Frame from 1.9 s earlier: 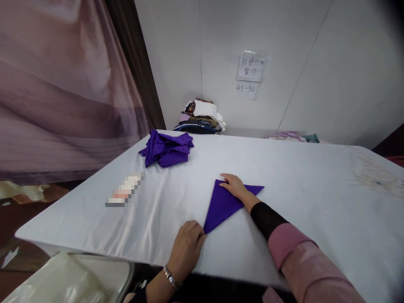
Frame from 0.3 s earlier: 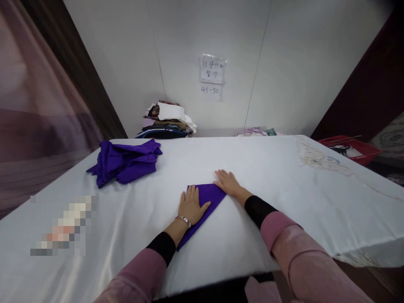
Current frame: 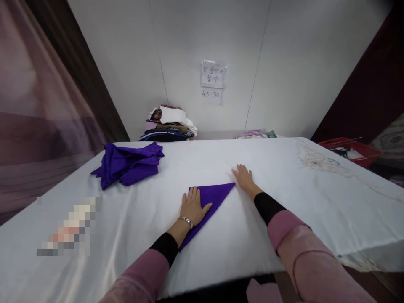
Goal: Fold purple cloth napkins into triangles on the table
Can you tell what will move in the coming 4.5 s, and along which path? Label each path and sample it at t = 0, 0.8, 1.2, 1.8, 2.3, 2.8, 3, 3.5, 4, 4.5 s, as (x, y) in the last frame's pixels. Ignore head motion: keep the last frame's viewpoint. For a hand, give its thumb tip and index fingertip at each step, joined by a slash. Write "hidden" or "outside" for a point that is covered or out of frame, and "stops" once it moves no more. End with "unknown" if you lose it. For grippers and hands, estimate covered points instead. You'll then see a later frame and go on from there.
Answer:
purple cloth napkin: (207, 201) (207, 201) (205, 202) (211, 194) stops
left hand: (211, 202)/(199, 190) (211, 203)/(200, 190) (212, 204)/(200, 190) (230, 217)/(222, 196) (192, 215)/(187, 199) (182, 212)/(182, 210) (181, 211)/(182, 213) (180, 208)/(181, 212) stops
right hand: (231, 172)/(233, 166) (208, 190)/(209, 179) (205, 192)/(204, 186) (220, 186)/(222, 187) (219, 186)/(221, 187) (220, 186)/(221, 186) (220, 186)/(221, 185) (221, 186)/(221, 180) (208, 191)/(208, 180) (201, 200)/(201, 186)

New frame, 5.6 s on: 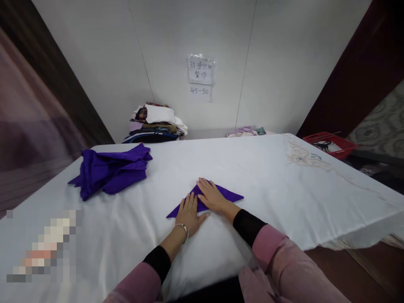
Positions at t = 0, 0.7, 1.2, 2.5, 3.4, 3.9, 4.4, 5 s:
left hand: (208, 212)/(197, 196) (208, 212)/(197, 197) (209, 212)/(198, 197) (191, 208)/(187, 199) (200, 208)/(197, 196) (206, 212)/(199, 196) (206, 211)/(199, 195) (171, 221)/(169, 206)
right hand: (199, 196)/(196, 182) (225, 193)/(226, 180) (210, 201)/(209, 186) (207, 182)/(207, 182) (207, 182)/(206, 179) (198, 203)/(197, 188) (233, 187)/(234, 177) (205, 216)/(202, 200)

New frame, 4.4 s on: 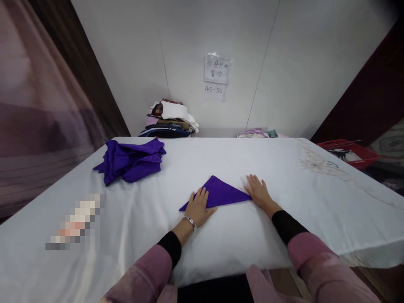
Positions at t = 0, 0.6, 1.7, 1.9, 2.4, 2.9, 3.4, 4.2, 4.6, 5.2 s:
purple cloth napkin: (215, 192) (215, 192) (217, 203) (216, 207) (224, 207) (224, 203) stops
left hand: (216, 207)/(209, 192) (182, 213)/(181, 199) (202, 243)/(201, 249) (208, 230)/(205, 237) (212, 203)/(213, 201) (210, 199)/(210, 193) (211, 197)/(210, 193) (208, 199)/(209, 193) (208, 199)/(209, 193) (200, 204)/(205, 196)
right hand: (243, 188)/(244, 178) (215, 212)/(212, 196) (212, 232)/(205, 226) (213, 239)/(205, 237) (232, 203)/(231, 202) (235, 194)/(236, 188) (238, 193)/(239, 182) (237, 189)/(237, 185) (237, 188)/(237, 186) (235, 188)/(233, 186)

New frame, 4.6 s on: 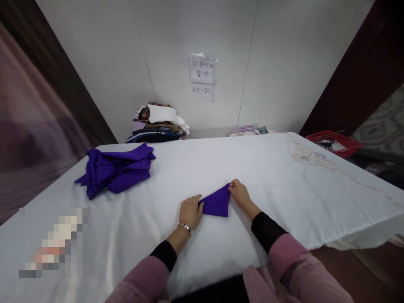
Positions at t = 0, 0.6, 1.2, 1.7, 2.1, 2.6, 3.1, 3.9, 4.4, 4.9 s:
left hand: (202, 203)/(202, 196) (193, 208)/(198, 199) (179, 209)/(185, 200) (187, 208)/(190, 208) (194, 201)/(197, 198) (224, 212)/(219, 196) (222, 212)/(221, 195) (224, 212)/(220, 195) (225, 212)/(222, 193) (195, 208)/(197, 200)
right hand: (230, 188)/(230, 185) (229, 188)/(226, 187) (229, 189)/(226, 187) (229, 188)/(226, 188) (229, 189)/(226, 187) (233, 184)/(230, 183) (210, 207)/(206, 192) (218, 194)/(216, 183) (210, 199)/(210, 184) (209, 202)/(210, 189)

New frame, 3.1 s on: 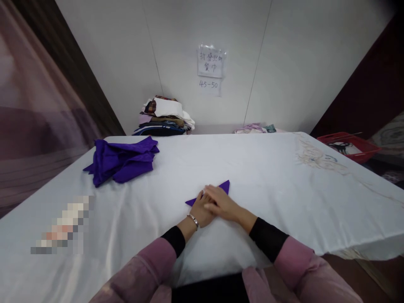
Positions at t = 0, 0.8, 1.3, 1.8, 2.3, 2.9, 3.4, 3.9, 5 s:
purple cloth napkin: (214, 198) (214, 198) (214, 198) (214, 198) (214, 198) (214, 198) (214, 198) (214, 198) (210, 185)
left hand: (220, 210)/(220, 193) (222, 210)/(220, 193) (223, 210)/(222, 191) (194, 204)/(197, 195) (189, 203)/(189, 203) (187, 204)/(187, 208) (219, 212)/(213, 192) (218, 215)/(212, 194) (199, 190)/(201, 189)
right hand: (208, 204)/(205, 189) (218, 192)/(217, 180) (209, 196)/(211, 181) (208, 198)/(210, 186) (207, 199)/(210, 186) (208, 199)/(209, 186) (210, 197)/(209, 186) (226, 188)/(224, 180) (227, 191)/(222, 186)

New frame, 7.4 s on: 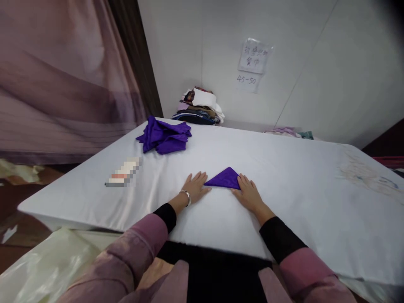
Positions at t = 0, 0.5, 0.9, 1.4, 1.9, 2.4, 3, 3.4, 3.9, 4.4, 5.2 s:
left hand: (211, 188)/(209, 176) (207, 185)/(209, 183) (204, 184)/(207, 185) (207, 186)/(208, 181) (204, 184)/(208, 182) (202, 184)/(207, 183) (204, 185)/(207, 181) (207, 183)/(209, 183) (203, 183)/(208, 183) (201, 184)/(208, 185) (205, 183)/(207, 183)

